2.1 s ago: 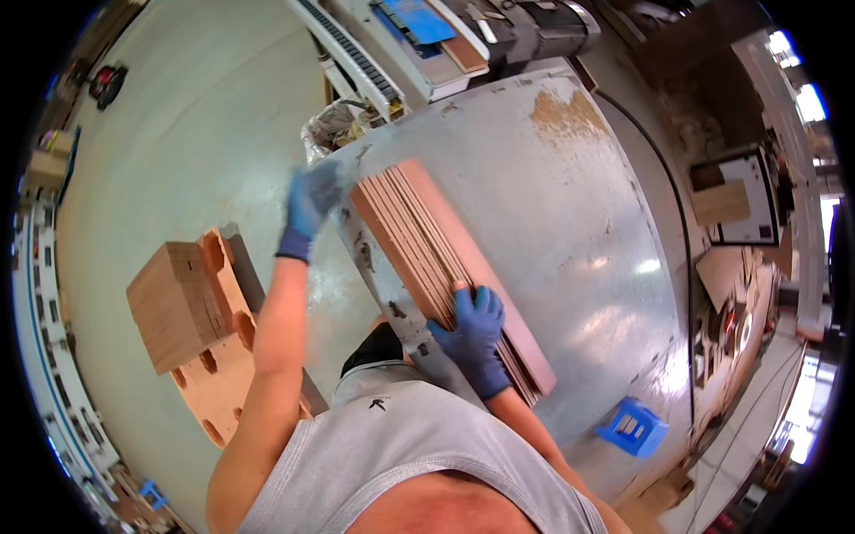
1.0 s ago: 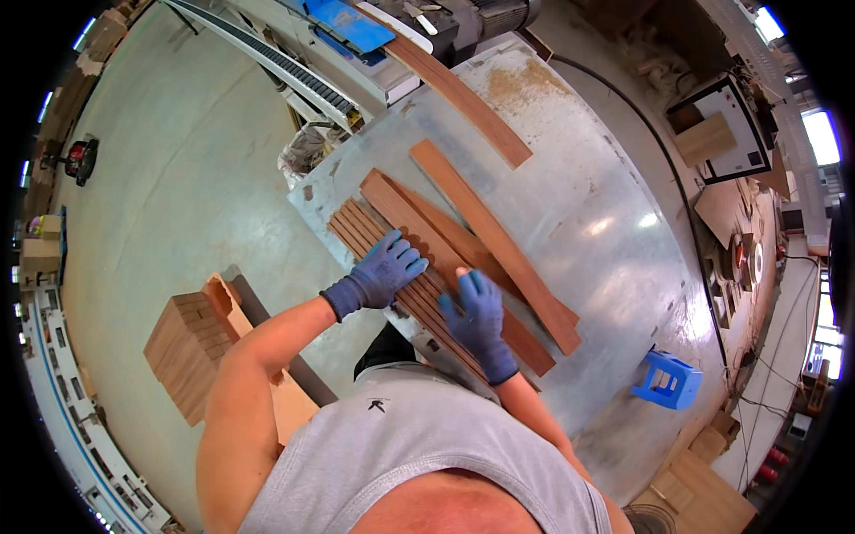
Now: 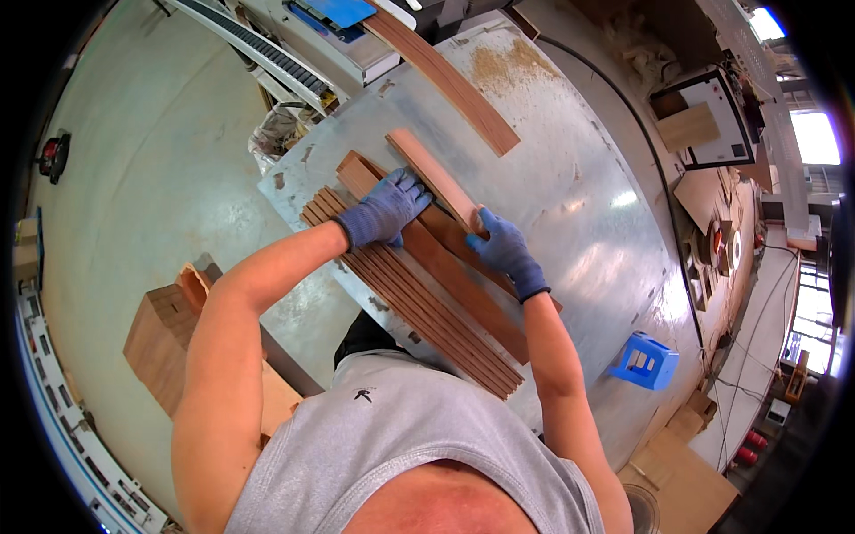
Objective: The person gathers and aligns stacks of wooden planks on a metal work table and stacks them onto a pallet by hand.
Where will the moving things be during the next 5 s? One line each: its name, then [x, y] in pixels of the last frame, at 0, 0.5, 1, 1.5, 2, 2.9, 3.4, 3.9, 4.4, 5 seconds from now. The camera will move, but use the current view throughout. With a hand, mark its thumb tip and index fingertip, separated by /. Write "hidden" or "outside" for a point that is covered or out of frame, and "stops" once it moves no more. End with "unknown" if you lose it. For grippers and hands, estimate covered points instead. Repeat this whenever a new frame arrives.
bundle of brown wooden planks: [427, 278] [426, 283] [423, 285] [416, 276] [416, 283] [408, 277] [435, 284] [447, 291] stops
left hand: [399, 239]/[424, 196] [400, 240]/[412, 211] [398, 231]/[408, 213] [399, 238]/[421, 208] [374, 193]/[378, 177] [323, 170]/[340, 163] [327, 207]/[346, 194] [337, 217]/[354, 200] unknown
right hand: [472, 237]/[482, 208] [474, 249]/[468, 237] [462, 255]/[455, 241] [449, 270]/[456, 246] [455, 305]/[466, 276] [419, 339]/[450, 293] [469, 335]/[475, 288] [468, 340]/[482, 287] stops

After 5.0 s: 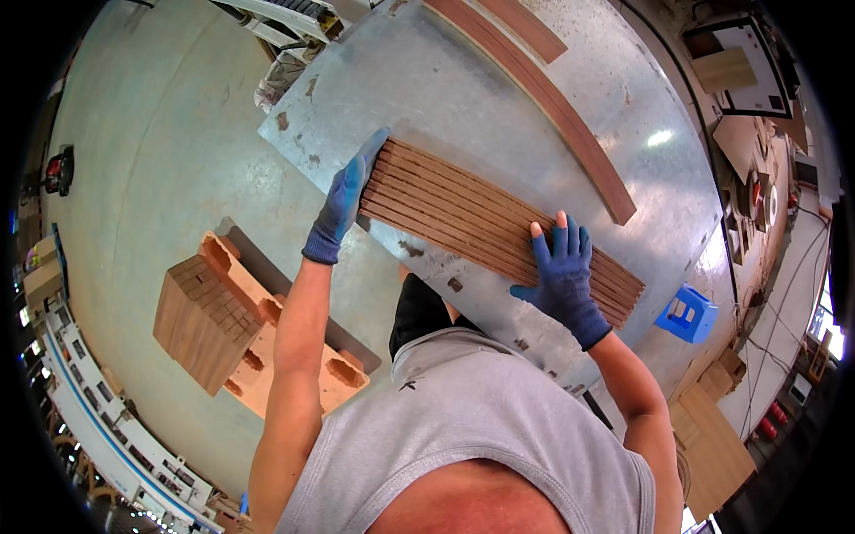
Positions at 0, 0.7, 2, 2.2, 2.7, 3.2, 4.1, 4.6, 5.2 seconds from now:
bundle of brown wooden planks: [494, 230] [496, 231] [509, 232] [498, 231] [422, 244] [302, 275] [247, 408] [246, 408] [234, 409]
right hand: [522, 289]/[540, 224] [523, 281]/[540, 224] [535, 279]/[550, 227] [529, 277]/[538, 230] [459, 285]/[455, 243] [358, 304]/[331, 262] [246, 414]/[244, 394] [239, 415]/[242, 404] [234, 411]/[235, 403]

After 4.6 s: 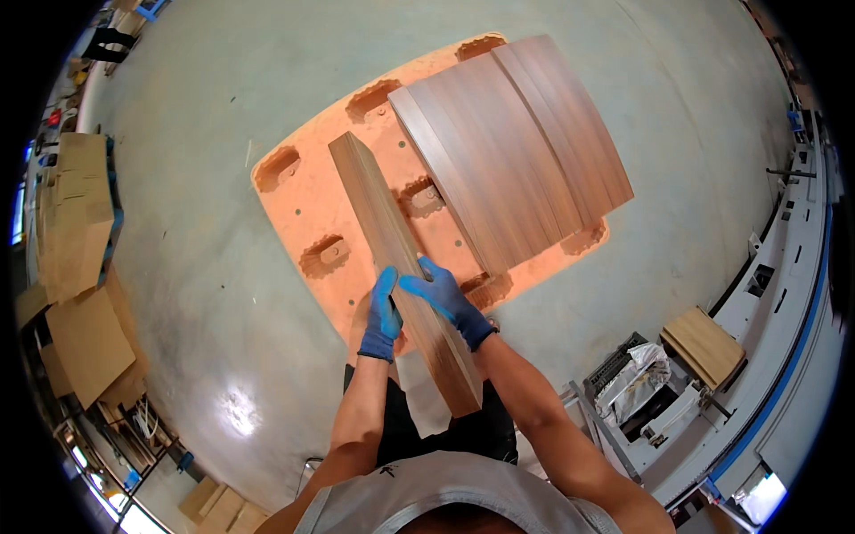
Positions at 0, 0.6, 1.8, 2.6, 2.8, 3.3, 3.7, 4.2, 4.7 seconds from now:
bundle of brown wooden planks: [401, 267] [391, 218] [617, 126] [600, 106] [600, 107] stops
left hand: [388, 271]/[399, 264] [386, 220]/[395, 217] [620, 121]/[597, 124] [602, 100]/[582, 105] [603, 99]/[582, 106] stops
right hand: [406, 279]/[409, 259] [398, 232]/[402, 214] [638, 128]/[619, 127] [618, 106]/[600, 105] [618, 107]/[601, 106] [616, 108]/[601, 108] [612, 111]/[599, 112] stops

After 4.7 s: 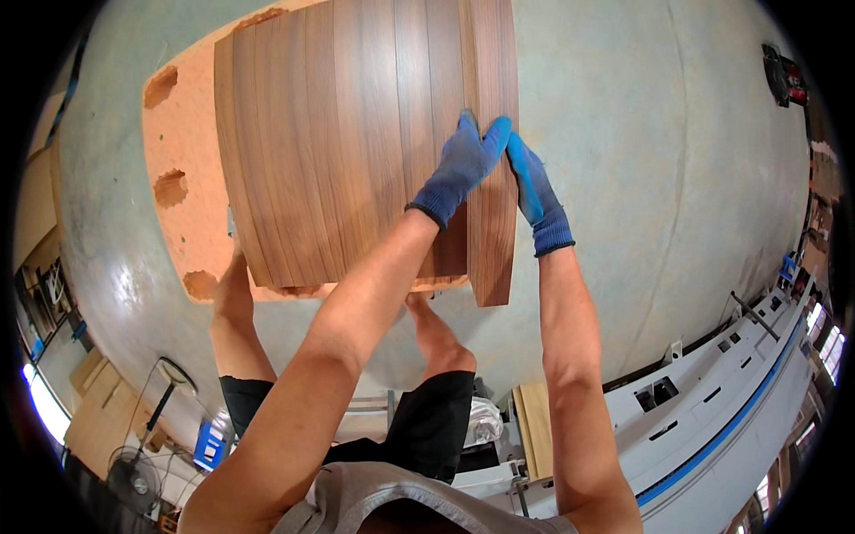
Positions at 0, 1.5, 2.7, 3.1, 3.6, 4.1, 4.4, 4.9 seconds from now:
bundle of brown wooden planks: [493, 127] [495, 159] stops
left hand: [505, 121]/[470, 121] [377, 334]/[372, 340] [292, 378]/[284, 375] [338, 424]/[334, 415] [357, 452]/[354, 438] [378, 503]/[379, 496] [361, 517]/[377, 517] [357, 509]/[380, 511]
right hand: [510, 140]/[495, 134] [505, 349]/[498, 337] unknown

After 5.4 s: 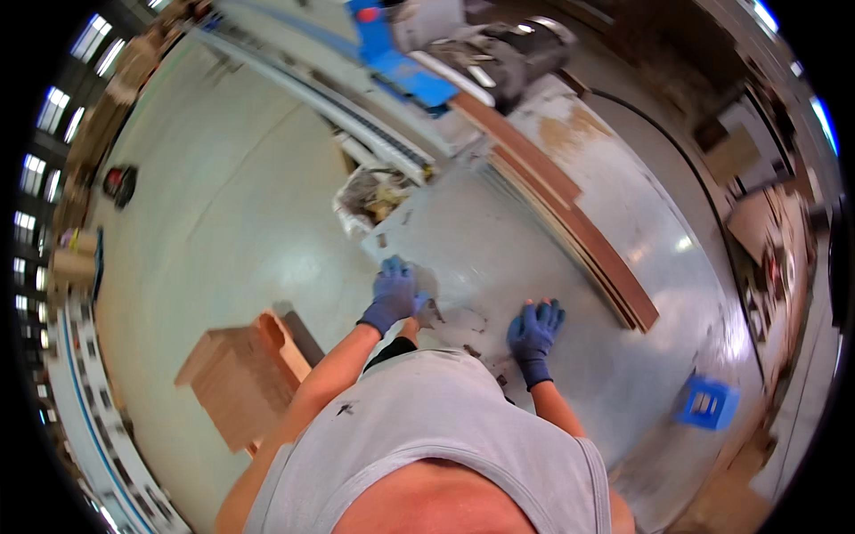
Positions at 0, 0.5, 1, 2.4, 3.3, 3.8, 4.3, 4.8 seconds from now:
single brown wooden plank: hidden hidden hidden hidden [481, 125] [481, 125] [534, 169] [557, 187]
right hand: [525, 319]/[532, 303] [534, 312]/[543, 295] [535, 311]/[544, 297] [528, 319]/[536, 303] [526, 319]/[535, 303] [531, 311]/[539, 297] [546, 192]/[563, 169] [596, 249]/[610, 225]

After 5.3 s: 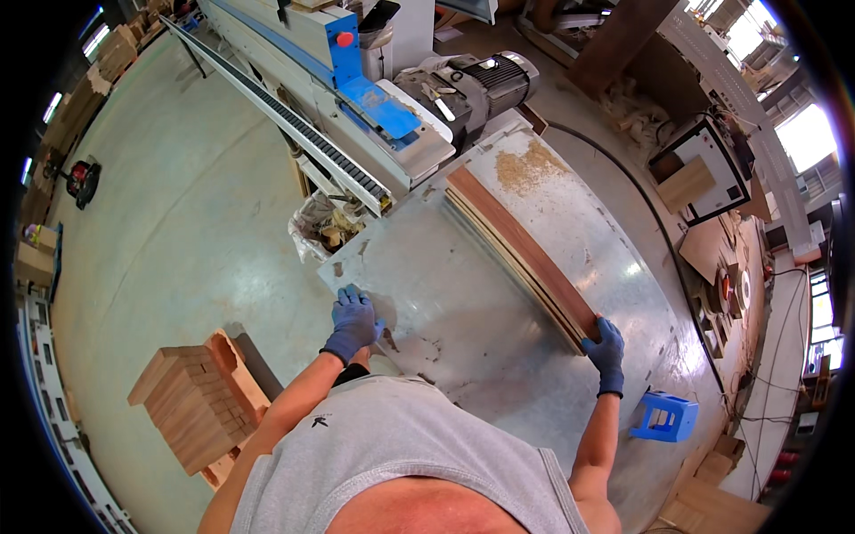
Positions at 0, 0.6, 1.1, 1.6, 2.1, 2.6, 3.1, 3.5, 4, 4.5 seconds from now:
bundle of brown wooden planks: [524, 260] [530, 255] [512, 265] [490, 285] [488, 280] [488, 280] [493, 288] [488, 289] [456, 315] [458, 336]
single brown wooden plank: hidden hidden hidden [434, 144] [468, 168] [511, 248] [495, 278] hidden hidden hidden
left hand: [380, 322]/[360, 293] [378, 323]/[356, 293] [377, 323]/[356, 294] [378, 320]/[357, 294] [383, 322]/[361, 294] [382, 323]/[357, 294] [380, 321]/[357, 295] [380, 322]/[360, 296] [357, 307]/[350, 292] [419, 304]/[414, 279]
right hand: [587, 338]/[600, 312] [526, 267]/[539, 235] [517, 280]/[516, 263] [502, 290]/[504, 268] [451, 179]/[468, 155] [531, 293]/[544, 267] [531, 334]/[541, 301] [513, 304]/[504, 283] [473, 349]/[485, 309] [458, 360]/[470, 330]

